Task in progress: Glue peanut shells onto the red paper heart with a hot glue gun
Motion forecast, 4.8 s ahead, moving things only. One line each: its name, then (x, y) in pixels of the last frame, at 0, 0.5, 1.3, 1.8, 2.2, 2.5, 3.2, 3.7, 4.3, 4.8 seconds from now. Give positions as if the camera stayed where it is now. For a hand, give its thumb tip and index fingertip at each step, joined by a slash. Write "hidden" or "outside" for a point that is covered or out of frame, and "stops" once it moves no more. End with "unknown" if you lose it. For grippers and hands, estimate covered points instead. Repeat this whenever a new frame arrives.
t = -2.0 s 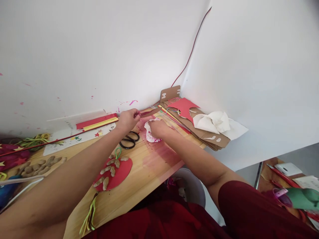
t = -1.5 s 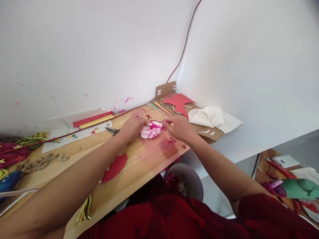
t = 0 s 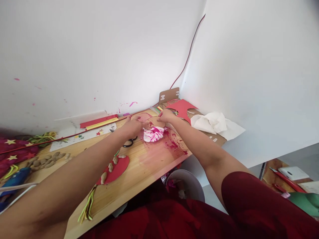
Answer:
paint-stained cardboard heart: (154, 122) (162, 104) (157, 110) (165, 110) (162, 119) (159, 122) (159, 127) (159, 127) (162, 115) (153, 133)
pink-stained crumpled tissue: (154, 135) (154, 135) (153, 133) (159, 130) (158, 129) (163, 136) (164, 138) (164, 138) (159, 130) (155, 125)
left hand: (137, 129)/(150, 126) (135, 127)/(140, 124) (143, 136)/(143, 137) (156, 133)/(156, 131) (160, 138)/(164, 134) (151, 134)/(154, 133) (153, 135)/(160, 129) (156, 136)/(160, 130) (146, 132)/(150, 129) (141, 133)/(152, 128)
right hand: (157, 121)/(159, 118) (168, 103)/(170, 103) (161, 113)/(166, 114) (170, 113)/(175, 116) (166, 120)/(172, 121) (165, 124)/(170, 125) (163, 125)/(168, 128) (164, 127)/(168, 129) (170, 115)/(173, 117) (161, 138)/(159, 136)

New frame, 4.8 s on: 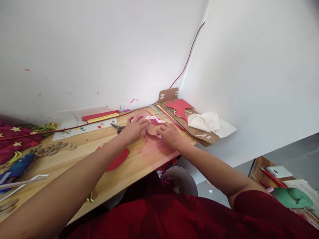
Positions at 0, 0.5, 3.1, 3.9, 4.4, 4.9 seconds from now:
paint-stained cardboard heart: (152, 129) (153, 130) hidden (90, 140) (87, 140) (84, 140)
pink-stained crumpled tissue: (155, 120) (155, 120) (154, 119) (135, 114) (132, 117) (131, 121)
black scissors: (119, 128) (119, 128) (119, 128) (119, 128) (119, 128) (125, 133)
left hand: (141, 128)/(151, 124) (148, 136)/(157, 135) unknown
right hand: (159, 133)/(157, 132) (161, 133)/(157, 134) (151, 119)/(153, 115) (141, 115)/(141, 116) (137, 119)/(137, 118) (133, 121)/(135, 122)

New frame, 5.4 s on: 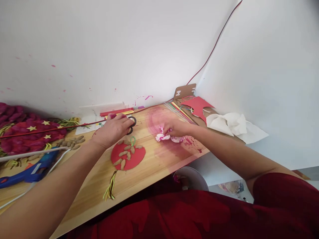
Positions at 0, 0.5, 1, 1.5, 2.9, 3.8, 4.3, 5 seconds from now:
pink-stained crumpled tissue: (165, 135) (153, 135) (177, 126) (186, 142) (195, 162) (198, 164) (193, 159) (197, 181)
black scissors: (130, 123) (135, 125) (143, 125) (136, 127) stops
left hand: (128, 127)/(132, 126) (135, 128)/(137, 128) (144, 127)/(146, 127) (161, 152)/(161, 148) (154, 159)/(154, 154) (145, 162)/(146, 157) (141, 165)/(142, 160) (138, 167)/(140, 161)
right hand: (166, 132)/(162, 135) (157, 133)/(153, 136) (181, 123)/(176, 124) (192, 140)/(185, 141) (201, 158)/(192, 161) (200, 163)/(192, 163) (198, 160)/(197, 153) (200, 182)/(197, 176)

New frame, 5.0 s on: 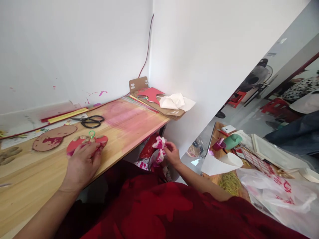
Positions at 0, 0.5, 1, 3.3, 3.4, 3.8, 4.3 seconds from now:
pink-stained crumpled tissue: (160, 148) (166, 162) stops
white tissue sheet: (172, 102) (171, 102) (176, 95) (119, 91) (125, 93) (139, 104) (140, 111)
white tissue sheet: (188, 104) (188, 104) (187, 100) (171, 94) (172, 95) (176, 99) (176, 99)
left hand: (99, 149)/(102, 147) (105, 143)/(109, 138) (126, 117)/(128, 113) (114, 74)/(110, 68) (119, 77)/(115, 70) (122, 98)/(119, 89) (133, 92)/(133, 101)
right hand: (161, 147)/(161, 145) (178, 106)/(181, 107) (187, 74)/(187, 75) (162, 100)/(166, 101) (155, 97)/(156, 93) (143, 95)/(139, 95) (144, 97)/(134, 89)

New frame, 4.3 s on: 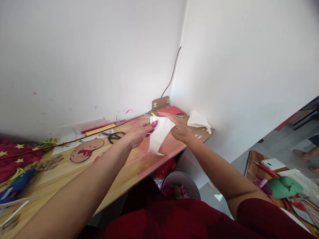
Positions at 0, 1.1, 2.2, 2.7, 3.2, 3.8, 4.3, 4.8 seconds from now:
white tissue sheet: (159, 133) (149, 131) (154, 139) (162, 155) (171, 148) (148, 160) (164, 154) (175, 149)
left hand: (156, 119)/(155, 126) (141, 109)/(139, 120) (141, 114)/(149, 111) (148, 128)/(153, 116) (118, 139)/(124, 135) (113, 150)/(115, 146) (106, 152)/(108, 147) (107, 155)/(110, 149)
right hand: (166, 122)/(157, 114) (160, 123)/(159, 121) (155, 127)/(146, 135) (153, 141)/(155, 146) (171, 145)/(169, 140) (144, 163)/(145, 164) (162, 153)/(162, 154) (177, 147)/(172, 144)

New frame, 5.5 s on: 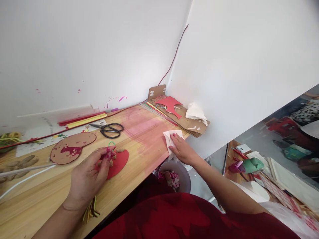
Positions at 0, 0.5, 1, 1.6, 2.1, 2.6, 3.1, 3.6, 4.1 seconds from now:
white tissue sheet: (172, 141) (166, 130) (155, 122) (155, 120) (141, 115) (145, 113) (131, 115) (127, 120) hidden
left hand: (111, 155)/(114, 148) (111, 157)/(114, 148) (111, 155)/(114, 147) (110, 156)/(114, 148) (110, 156)/(115, 148) (111, 154)/(116, 148) (111, 153)/(115, 147) (107, 136)/(113, 127) (109, 127)/(117, 119)
right hand: (170, 146)/(169, 136) (162, 128)/(160, 121) (146, 121)/(146, 117) (150, 124)/(150, 119) (136, 113)/(138, 110) (138, 115)/(140, 111) (123, 117)/(125, 113) (120, 123)/(115, 119) unknown

